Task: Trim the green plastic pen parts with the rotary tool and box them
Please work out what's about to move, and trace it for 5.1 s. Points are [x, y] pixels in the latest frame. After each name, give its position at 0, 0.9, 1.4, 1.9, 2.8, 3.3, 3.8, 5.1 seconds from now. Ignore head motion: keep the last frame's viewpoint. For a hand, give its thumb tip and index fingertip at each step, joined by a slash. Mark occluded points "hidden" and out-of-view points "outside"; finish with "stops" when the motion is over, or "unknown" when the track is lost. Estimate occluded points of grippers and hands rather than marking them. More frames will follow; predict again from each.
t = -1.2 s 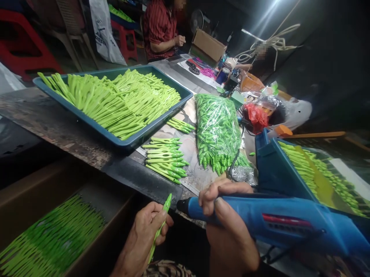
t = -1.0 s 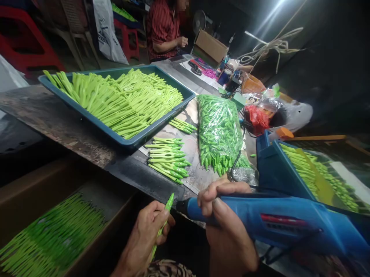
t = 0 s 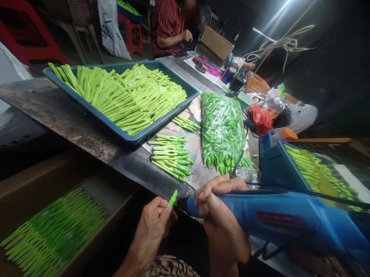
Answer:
blue rotary tool: [269, 214] [263, 211] [282, 223] [305, 239] [316, 218] [312, 211] [309, 204] [276, 187]
left hand: [177, 204]/[173, 215] [177, 204]/[173, 216] [178, 202]/[172, 215] [179, 205]/[172, 218] [177, 160]/[183, 159] [186, 127]/[189, 128] [187, 130]/[188, 131] [205, 183]/[201, 190]

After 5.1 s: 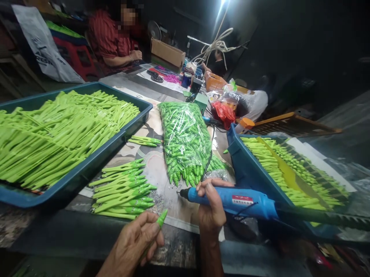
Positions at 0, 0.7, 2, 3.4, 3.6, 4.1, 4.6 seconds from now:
blue rotary tool: [231, 201] [253, 215] [282, 234] [300, 247] [300, 248] [310, 257] [306, 256]
green plastic pen part: [151, 234] [172, 227] [174, 226] [178, 232] [178, 234] [178, 237] [179, 237]
left hand: [161, 222]/[162, 229] [179, 204]/[181, 207] [178, 205]/[181, 209] [182, 215]/[180, 215] [182, 214]/[181, 219] [182, 214]/[180, 221] [182, 218]/[179, 218]
right hand: [209, 185]/[215, 184] [222, 196]/[229, 193] [243, 212]/[250, 207] [260, 222]/[264, 216] [260, 222]/[263, 216] [266, 229]/[270, 222] [264, 228]/[269, 221]

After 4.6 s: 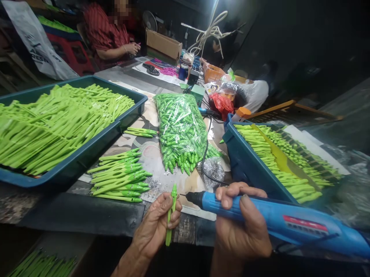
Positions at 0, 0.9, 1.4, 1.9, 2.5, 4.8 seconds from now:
blue rotary tool: [277, 219] [277, 222] [262, 223] [245, 222] [226, 222] hidden
green plastic pen part: [171, 215] [166, 219] [158, 225] [152, 229] [122, 266] [115, 253]
left hand: [174, 198]/[171, 200] [172, 203]/[171, 207] [162, 204]/[167, 205] [154, 206]/[160, 211] [133, 239]/[138, 236] [123, 240]/[125, 252]
right hand: [244, 199]/[249, 193] [243, 203]/[248, 196] [219, 212]/[224, 203] unknown

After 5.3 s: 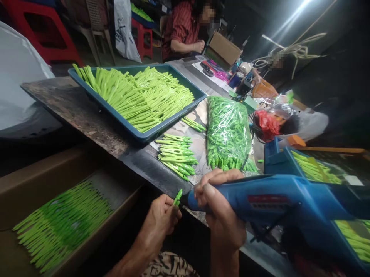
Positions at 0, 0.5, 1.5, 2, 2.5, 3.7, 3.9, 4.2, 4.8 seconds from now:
blue rotary tool: [260, 197] [276, 213] [301, 205] hidden hidden [273, 188] [275, 189] [301, 204] [318, 217]
left hand: [184, 200]/[179, 210] [183, 201]/[177, 212] [192, 136]/[194, 137] [195, 128]/[195, 128] [196, 128]/[196, 129] [202, 182]/[201, 194] [202, 181]/[202, 194] [206, 178]/[206, 187] [206, 181]/[208, 188]
right hand: [206, 186]/[215, 185] [214, 202]/[224, 191] [277, 198]/[269, 193] unknown

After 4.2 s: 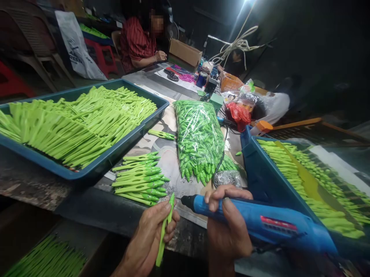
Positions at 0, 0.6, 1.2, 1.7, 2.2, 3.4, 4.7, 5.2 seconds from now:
blue rotary tool: [260, 220] [274, 240] [295, 253] [313, 267] [307, 264] [288, 252] [287, 247] [285, 247]
green plastic pen part: [165, 229] [167, 231] [167, 234] [165, 243] [162, 242] [159, 244] [170, 240] [166, 231]
left hand: [172, 203]/[175, 214] [175, 206]/[178, 213] [174, 209]/[176, 212] [168, 213]/[175, 223] [166, 215]/[170, 225] [163, 217]/[167, 222] [177, 222]/[179, 227] [173, 224]/[175, 229]
right hand: [226, 202]/[233, 196] [231, 216]/[238, 208] [258, 229]/[258, 215] [273, 241]/[273, 228] [266, 238]/[269, 226] [252, 228]/[254, 219] [249, 224]/[252, 216] [246, 224]/[250, 216]

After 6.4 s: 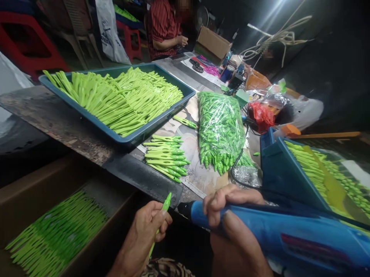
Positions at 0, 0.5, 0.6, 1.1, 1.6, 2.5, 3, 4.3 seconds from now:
blue rotary tool: [277, 233] [260, 223] [257, 222] [250, 216] [251, 218] [264, 232] [275, 244] hidden
green plastic pen part: [160, 223] [163, 213] [163, 214] [164, 213] [164, 211] [163, 212] [160, 215] [166, 137]
left hand: [170, 208]/[171, 217] [171, 205]/[169, 216] [171, 206]/[169, 215] [172, 206]/[169, 215] [173, 204]/[169, 216] [173, 203]/[168, 216] [171, 206]/[167, 218] [174, 141]/[177, 141]
right hand: [226, 209]/[238, 200] [213, 203]/[223, 195] [211, 203]/[222, 193] [203, 197]/[215, 194] [191, 203]/[203, 194] unknown

